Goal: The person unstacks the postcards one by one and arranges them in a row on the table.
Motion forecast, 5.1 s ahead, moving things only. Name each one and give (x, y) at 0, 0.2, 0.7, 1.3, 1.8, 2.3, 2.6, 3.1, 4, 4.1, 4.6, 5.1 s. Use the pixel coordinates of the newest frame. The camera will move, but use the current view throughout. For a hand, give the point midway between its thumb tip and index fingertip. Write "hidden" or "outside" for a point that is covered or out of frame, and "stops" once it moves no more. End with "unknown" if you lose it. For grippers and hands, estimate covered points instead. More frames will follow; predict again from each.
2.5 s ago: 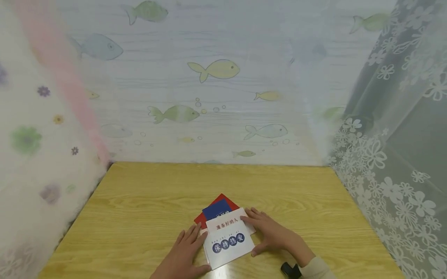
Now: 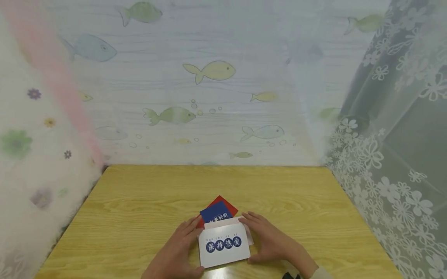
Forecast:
white postcard with blue circles: (224, 245) (224, 244) (224, 243) (224, 242) (224, 237) (223, 234) (222, 230) (219, 221) (211, 199) (211, 199) (212, 189) (214, 184)
left hand: (203, 247) (202, 247) (203, 247) (202, 245) (201, 238) (200, 236) (199, 233) (197, 224) (190, 202) (191, 200) (193, 191) (196, 186)
right hand: (240, 239) (240, 238) (241, 239) (242, 238) (242, 235) (241, 232) (241, 229) (239, 220) (229, 199) (229, 198) (229, 188) (229, 184)

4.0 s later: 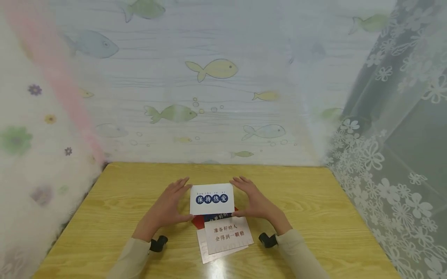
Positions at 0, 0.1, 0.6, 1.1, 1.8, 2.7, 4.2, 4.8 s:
white postcard with blue circles: (212, 198) (212, 198) (213, 188) (214, 183) (218, 181) stops
left hand: (191, 201) (191, 199) (193, 190) (196, 184) (200, 180) (197, 184) (208, 243) (208, 237)
right hand: (229, 198) (229, 197) (229, 187) (229, 183) (232, 181) (230, 183) (245, 235) (242, 232)

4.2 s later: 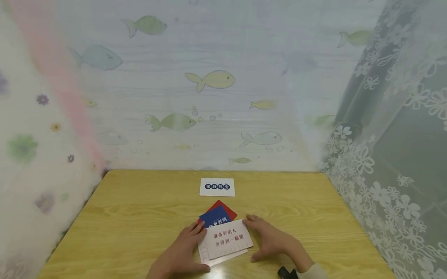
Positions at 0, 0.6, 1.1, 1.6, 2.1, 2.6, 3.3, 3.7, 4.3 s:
pale pink postcard with two lines of red text: (228, 238) (227, 239) (227, 238) (227, 238) (227, 238) (227, 237) (226, 236) (223, 233) (213, 222)
left hand: (208, 248) (208, 242) (208, 240) (207, 239) (207, 239) (207, 239) (207, 237) (204, 234) (193, 224)
right hand: (244, 239) (241, 236) (242, 236) (241, 236) (242, 237) (242, 237) (242, 234) (240, 231) (231, 220)

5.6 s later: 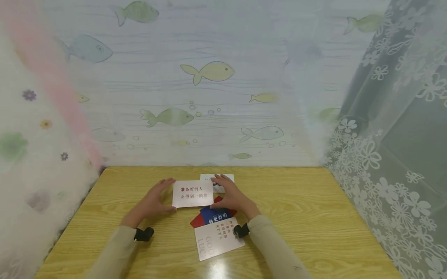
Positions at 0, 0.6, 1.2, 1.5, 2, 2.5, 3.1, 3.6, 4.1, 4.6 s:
pale pink postcard with two lines of red text: (193, 193) (188, 184) (183, 180) stops
left hand: (174, 194) (169, 186) (166, 183) (164, 183) (164, 182) (164, 183) (165, 184) (164, 184) (165, 183) (168, 185)
right hand: (208, 192) (203, 183) (197, 180) (195, 181) stops

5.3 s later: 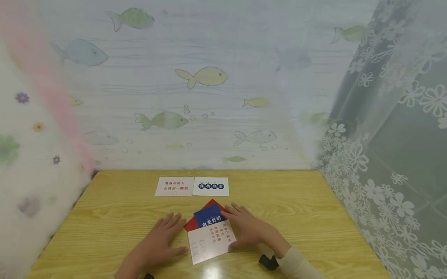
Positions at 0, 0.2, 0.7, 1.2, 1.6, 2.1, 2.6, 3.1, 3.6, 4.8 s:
pale pink GOOD LUCK postcard: (212, 241) (213, 241) (213, 241) (213, 239) (213, 238) (214, 242) (215, 245) (216, 248) (216, 246) (223, 239)
left hand: (186, 233) (191, 240) (192, 243) (192, 242) (192, 242) (194, 246) (195, 248) (195, 250) (196, 250) (200, 241)
right hand: (222, 230) (227, 235) (228, 235) (230, 234) (230, 236) (230, 237) (231, 240) (231, 246) (232, 242) (239, 236)

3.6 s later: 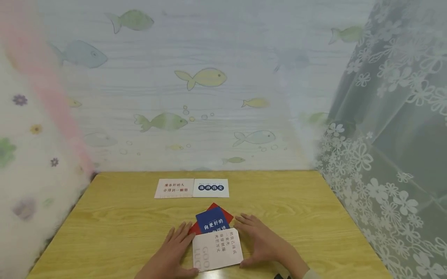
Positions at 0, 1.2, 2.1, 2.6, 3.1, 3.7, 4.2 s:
pale pink GOOD LUCK postcard: (217, 249) (224, 242) (235, 217) (237, 203) (240, 196) (244, 191) (246, 189)
left hand: (197, 253) (201, 244) (214, 216) (217, 204) (222, 196) (226, 192) (229, 189)
right hand: (233, 244) (241, 238) (252, 217) (253, 204) (255, 197) (257, 191) (259, 189)

